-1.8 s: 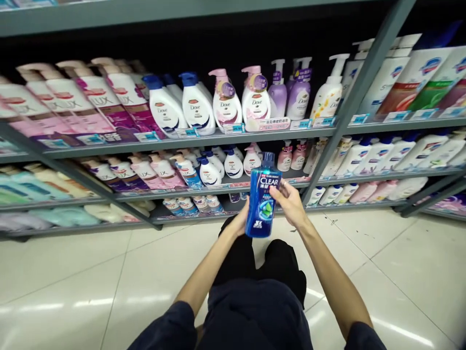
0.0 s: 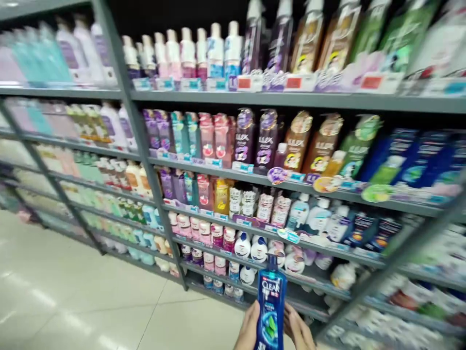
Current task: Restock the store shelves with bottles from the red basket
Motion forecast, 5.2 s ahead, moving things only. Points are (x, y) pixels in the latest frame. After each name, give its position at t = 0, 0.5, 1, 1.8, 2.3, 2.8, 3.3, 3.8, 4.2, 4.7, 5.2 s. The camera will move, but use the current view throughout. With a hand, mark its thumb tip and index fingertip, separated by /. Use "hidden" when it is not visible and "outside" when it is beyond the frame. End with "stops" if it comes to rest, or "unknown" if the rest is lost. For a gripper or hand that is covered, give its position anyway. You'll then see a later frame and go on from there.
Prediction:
blue CLEAR pump bottle: (271, 309) outside outside outside outside outside outside hidden hidden outside (314, 342)
left hand: (258, 299)/(265, 302) (342, 328)/(354, 335) outside outside unknown

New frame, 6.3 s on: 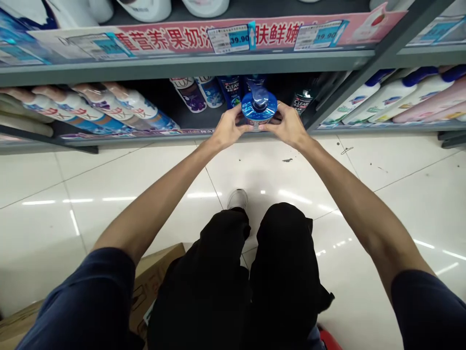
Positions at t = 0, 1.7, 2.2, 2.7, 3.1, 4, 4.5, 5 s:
left hand: (259, 128)/(255, 110) (240, 88)/(250, 83) (236, 96)/(247, 92) (236, 103)/(236, 107) (241, 130)/(244, 127) (238, 131)/(244, 130) (240, 131)/(243, 131) (243, 131)/(243, 129)
right hand: (256, 126)/(260, 107) (274, 67)/(259, 74) unknown

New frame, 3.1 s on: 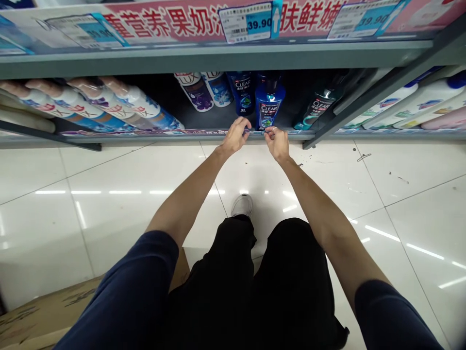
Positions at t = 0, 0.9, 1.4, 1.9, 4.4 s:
left hand: (249, 134)/(253, 130) (245, 135)/(252, 133) (248, 134)/(250, 135) (251, 134)/(251, 132) (238, 95)/(233, 97)
right hand: (265, 133)/(264, 130) (265, 133)/(263, 132) (267, 133)/(262, 132) (266, 132)/(261, 131) (278, 145)/(285, 135)

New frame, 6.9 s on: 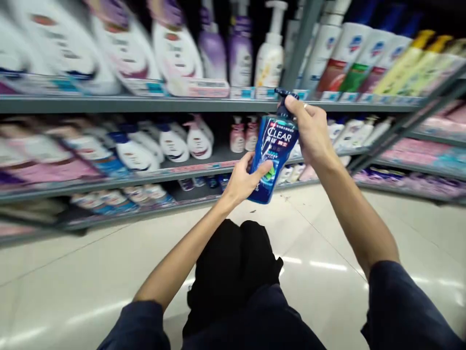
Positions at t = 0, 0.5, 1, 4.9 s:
blue CLEAR pump bottle: (272, 156) (197, 141) (198, 119) (209, 184)
left hand: (271, 162)/(264, 160) (174, 135)/(198, 139) unknown
right hand: (291, 92)/(276, 118) (205, 71)/(191, 95) (210, 108)/(196, 103) (210, 190)/(215, 181)

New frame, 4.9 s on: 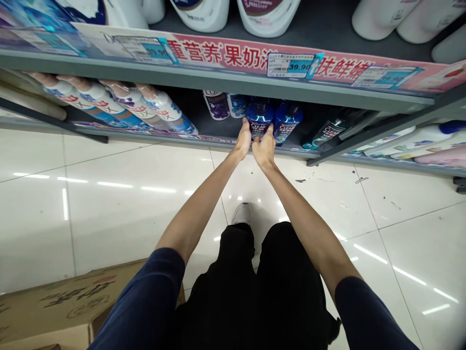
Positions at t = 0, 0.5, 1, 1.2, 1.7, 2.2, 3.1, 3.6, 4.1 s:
right hand: (258, 133)/(270, 116) (255, 142)/(264, 125) (279, 151)/(276, 147) (277, 150)/(274, 146) stops

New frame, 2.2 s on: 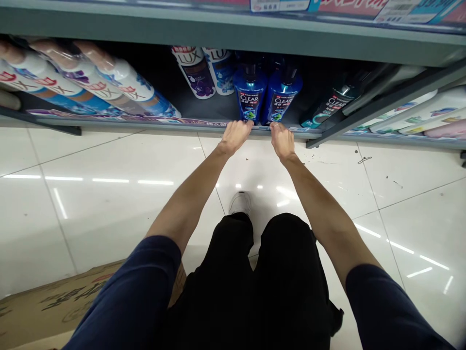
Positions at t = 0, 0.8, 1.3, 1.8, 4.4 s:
red shopping basket: hidden hidden hidden outside (419, 309)
left hand: (255, 128)/(253, 127) (392, 274)/(349, 246) (368, 242)/(345, 229) (368, 237)/(345, 226) unknown

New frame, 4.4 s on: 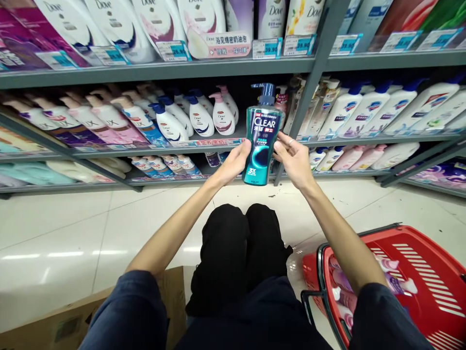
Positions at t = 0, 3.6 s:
teal CLEAR pump bottle: (261, 143) (261, 162)

